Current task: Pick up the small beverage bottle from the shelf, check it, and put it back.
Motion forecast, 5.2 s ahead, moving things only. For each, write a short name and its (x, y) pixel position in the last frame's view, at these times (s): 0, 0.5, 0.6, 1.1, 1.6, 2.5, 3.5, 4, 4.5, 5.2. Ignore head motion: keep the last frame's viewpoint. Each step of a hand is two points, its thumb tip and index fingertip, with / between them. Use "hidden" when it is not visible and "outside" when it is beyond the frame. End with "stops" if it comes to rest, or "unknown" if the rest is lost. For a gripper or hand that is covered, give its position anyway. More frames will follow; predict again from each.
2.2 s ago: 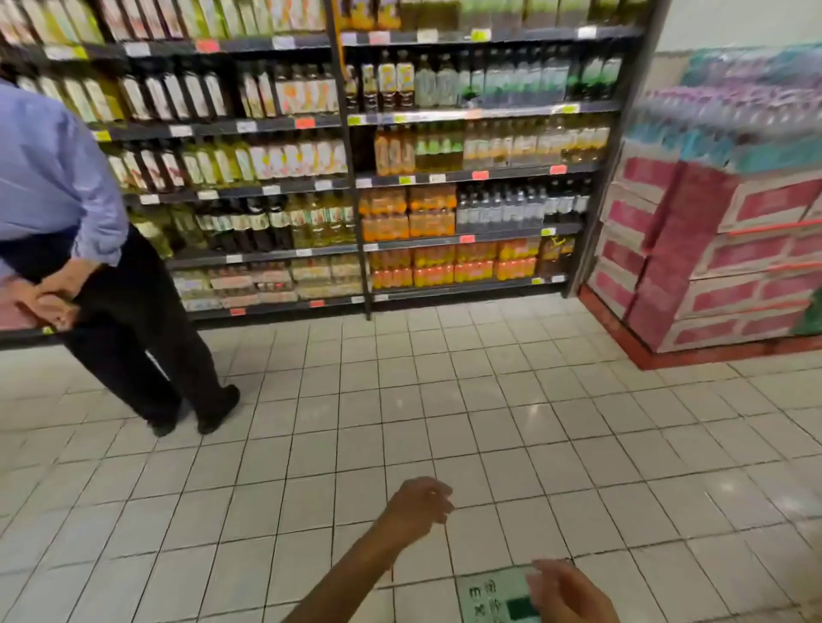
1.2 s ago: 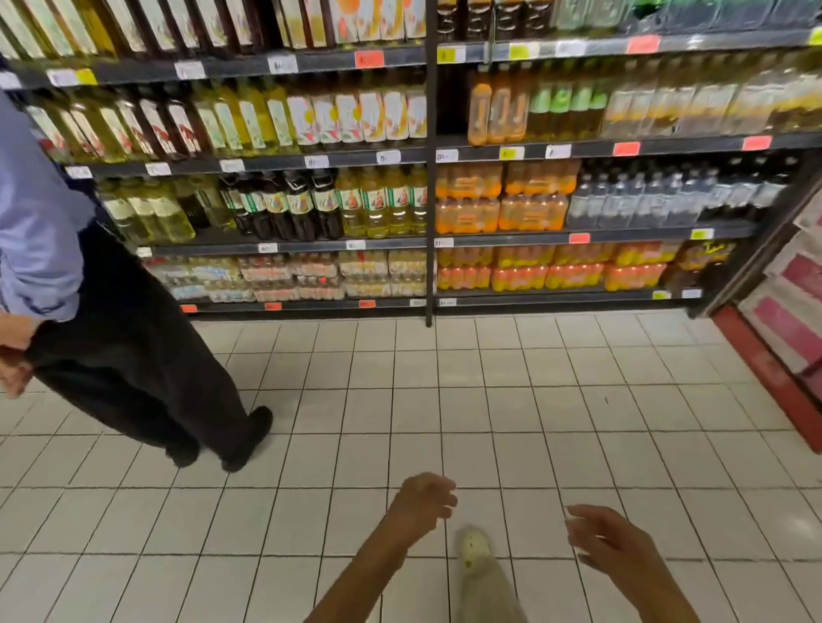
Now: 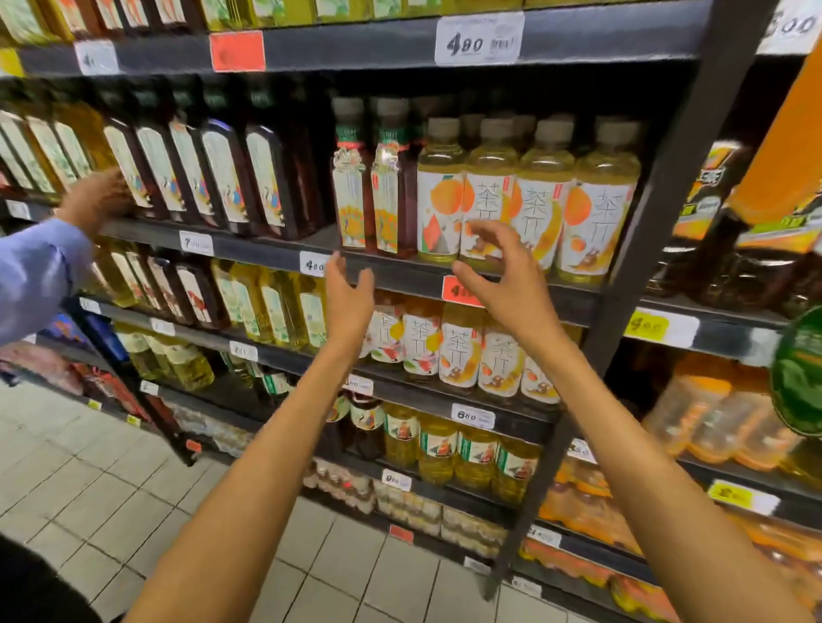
small reddish tea bottle with peacock label: (353, 180) (353, 180) (350, 180) (364, 225) (413, 302) (427, 330) (444, 339) (445, 330) (433, 317) (363, 257)
left hand: (365, 268)/(337, 251) (359, 204)/(338, 207) (361, 206)/(346, 209) (373, 254)/(357, 246) (409, 306)/(436, 319) (384, 329)/(433, 333) (424, 340)/(495, 376) (422, 319)/(464, 320) (449, 339)/(451, 336) (396, 313)/(371, 279)
right hand: (453, 263)/(465, 224) (409, 141)/(420, 116) (409, 140)/(419, 117) (355, 150)/(369, 135) (418, 179)/(391, 198) (420, 206)/(421, 216) (437, 208)/(422, 226) (418, 240)/(416, 247) (401, 217)/(399, 219) (345, 229)/(351, 179)

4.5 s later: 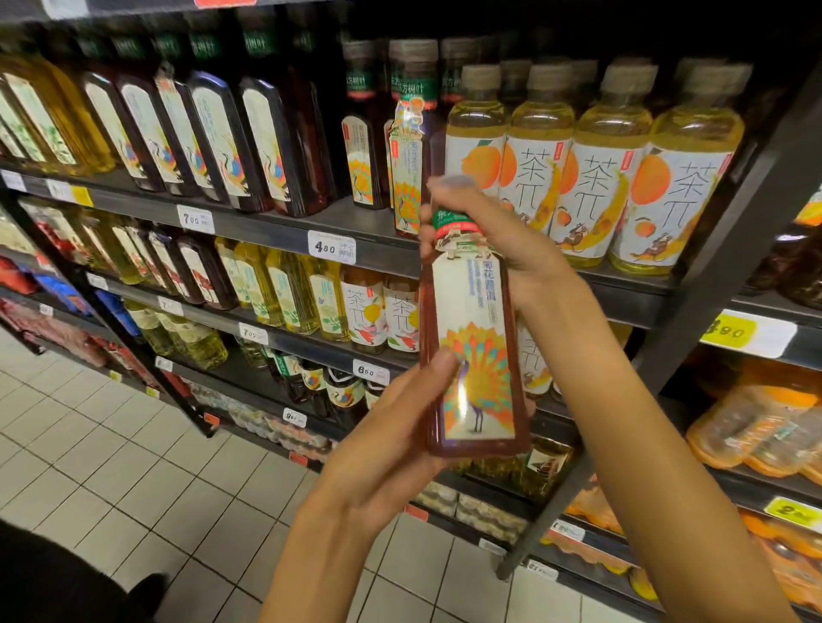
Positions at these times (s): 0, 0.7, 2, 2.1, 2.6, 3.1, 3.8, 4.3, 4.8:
small reddish tea bottle with peacock label: (471, 331) (383, 253) (368, 146) stops
small reddish tea bottle with peacock label and red logo: (416, 144) (416, 144) (416, 144) (409, 144) (406, 187) (466, 316) (506, 357) (490, 348) (485, 363)
left hand: (491, 359)/(488, 345) (420, 314)/(390, 270) (383, 184)/(366, 162) (383, 185)/(347, 156) (436, 251)/(389, 195) (476, 357)/(476, 325) (478, 335)/(524, 355) (455, 324)/(549, 379) (459, 337)/(531, 363)
right hand: (428, 196)/(427, 199) (358, 214)/(366, 147) (388, 74)/(402, 85) (391, 70)/(406, 74) (396, 93)/(425, 57) (441, 164)/(430, 168) (535, 178)/(504, 205) (516, 186)/(493, 207) (522, 306)/(482, 311)

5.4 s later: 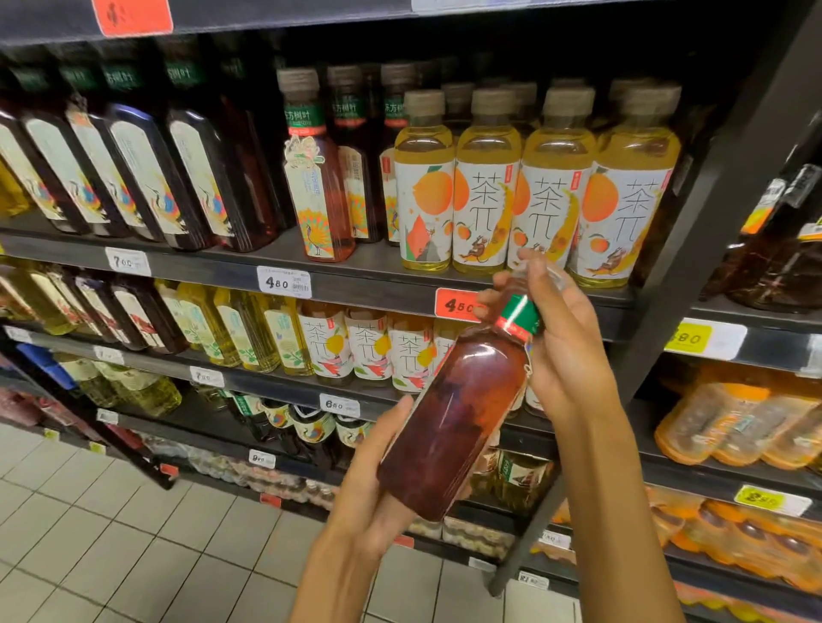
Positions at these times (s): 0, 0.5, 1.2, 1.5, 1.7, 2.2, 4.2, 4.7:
small reddish tea bottle with peacock label and red logo: (462, 401) (494, 387) (476, 395) (477, 382) (484, 387) (469, 378) (467, 375) (479, 374)
left hand: (426, 406)/(464, 407) (448, 387)/(486, 394) (437, 386)/(475, 378) (443, 385)/(470, 386) (501, 442)/(467, 360) (477, 398)/(451, 328) (431, 353)/(507, 374) (473, 362)/(521, 357)
right hand: (531, 261)/(510, 252) (547, 245)/(507, 261) (544, 255)/(483, 258) (499, 273)/(479, 261) (515, 288)/(499, 297) (452, 401)/(462, 341) (470, 212)/(450, 237) unknown

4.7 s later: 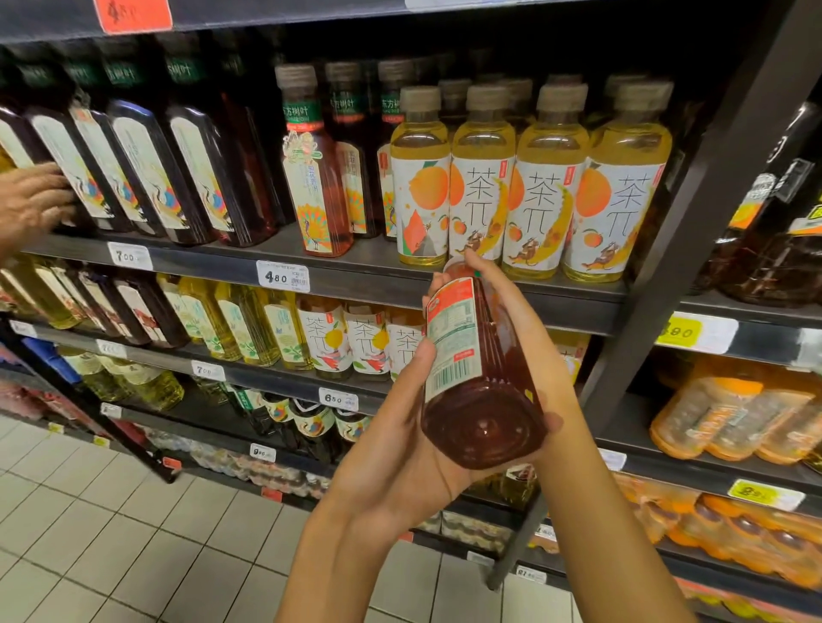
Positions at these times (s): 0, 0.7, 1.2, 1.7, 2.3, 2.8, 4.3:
small reddish tea bottle with peacock label and red logo: (473, 366) (463, 323) (452, 340) (442, 341) (437, 336) (378, 254) (359, 172)
left hand: (461, 351)/(512, 347) (417, 340)/(462, 338) (405, 341)/(458, 345) (394, 341)/(494, 362) (411, 342)/(477, 338) (397, 309)/(395, 288) (386, 235)/(337, 209)

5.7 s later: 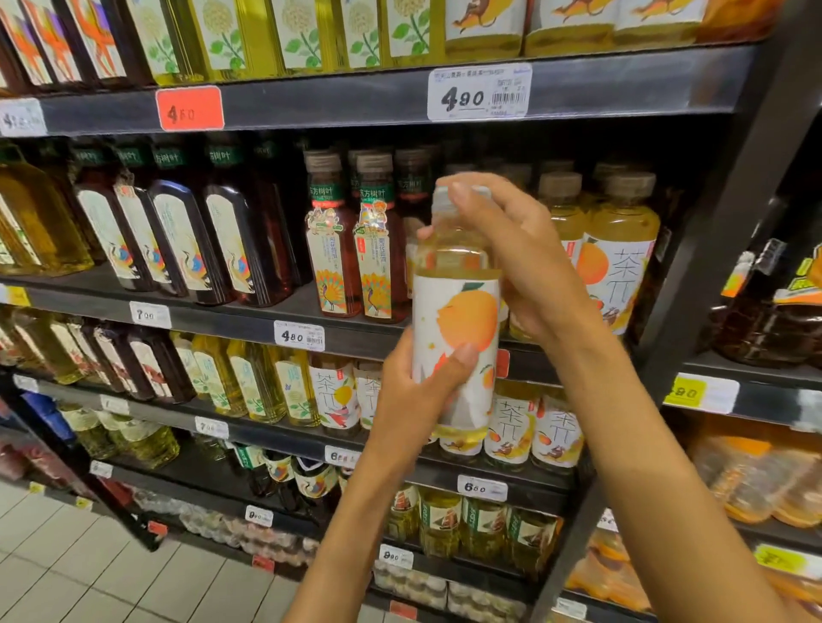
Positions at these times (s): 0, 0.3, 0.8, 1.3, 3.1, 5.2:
yellow tea bottle with white fruit label: (456, 321) (475, 372) (481, 394) (478, 397) (476, 384) (478, 425)
left hand: (474, 349)/(461, 318) (485, 381)/(506, 375) (435, 389)/(503, 365) (474, 394)/(547, 420) (472, 379)/(524, 378) (449, 403)/(475, 399)
right hand: (446, 193)/(435, 188) (473, 228)/(429, 243) (507, 239)/(448, 259) (510, 252)/(459, 271) (471, 305)/(472, 330) (493, 403)/(452, 340)

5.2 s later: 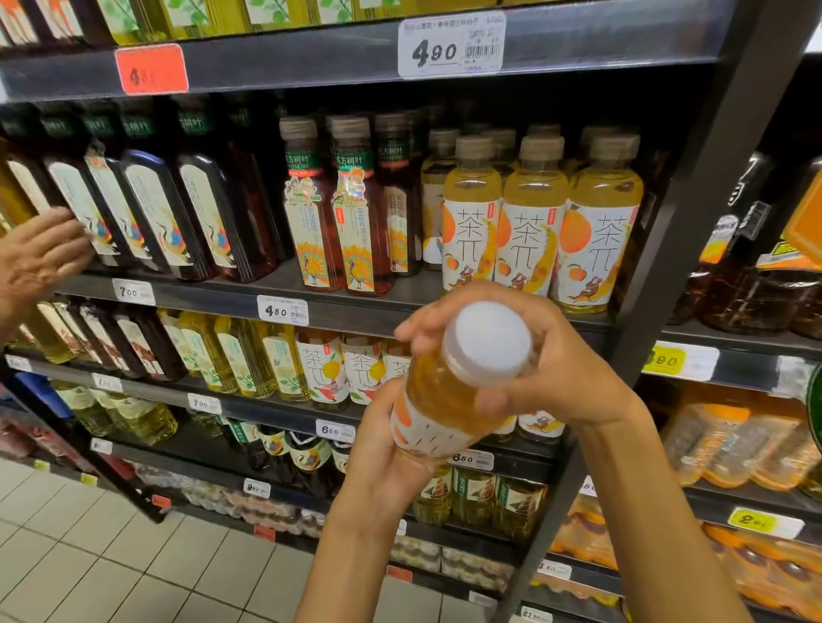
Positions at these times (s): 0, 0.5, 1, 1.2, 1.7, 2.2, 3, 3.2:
yellow tea bottle with white fruit label: (450, 392) (468, 366) (466, 372) (464, 380) (465, 362) (451, 358) (414, 236) (412, 241)
left hand: (426, 373)/(450, 368) (430, 358)/(476, 345) (427, 353)/(477, 345) (424, 357)/(480, 351) (428, 355)/(473, 341) (439, 358)/(498, 374) (434, 279)/(392, 238) (428, 279)/(393, 249)
right hand: (452, 365)/(416, 304) (470, 236)/(441, 248) (469, 239)/(442, 259) (474, 237)/(442, 267) (468, 220)/(447, 242) (453, 224)/(429, 239) (391, 159)/(411, 127) (385, 172)/(409, 143)

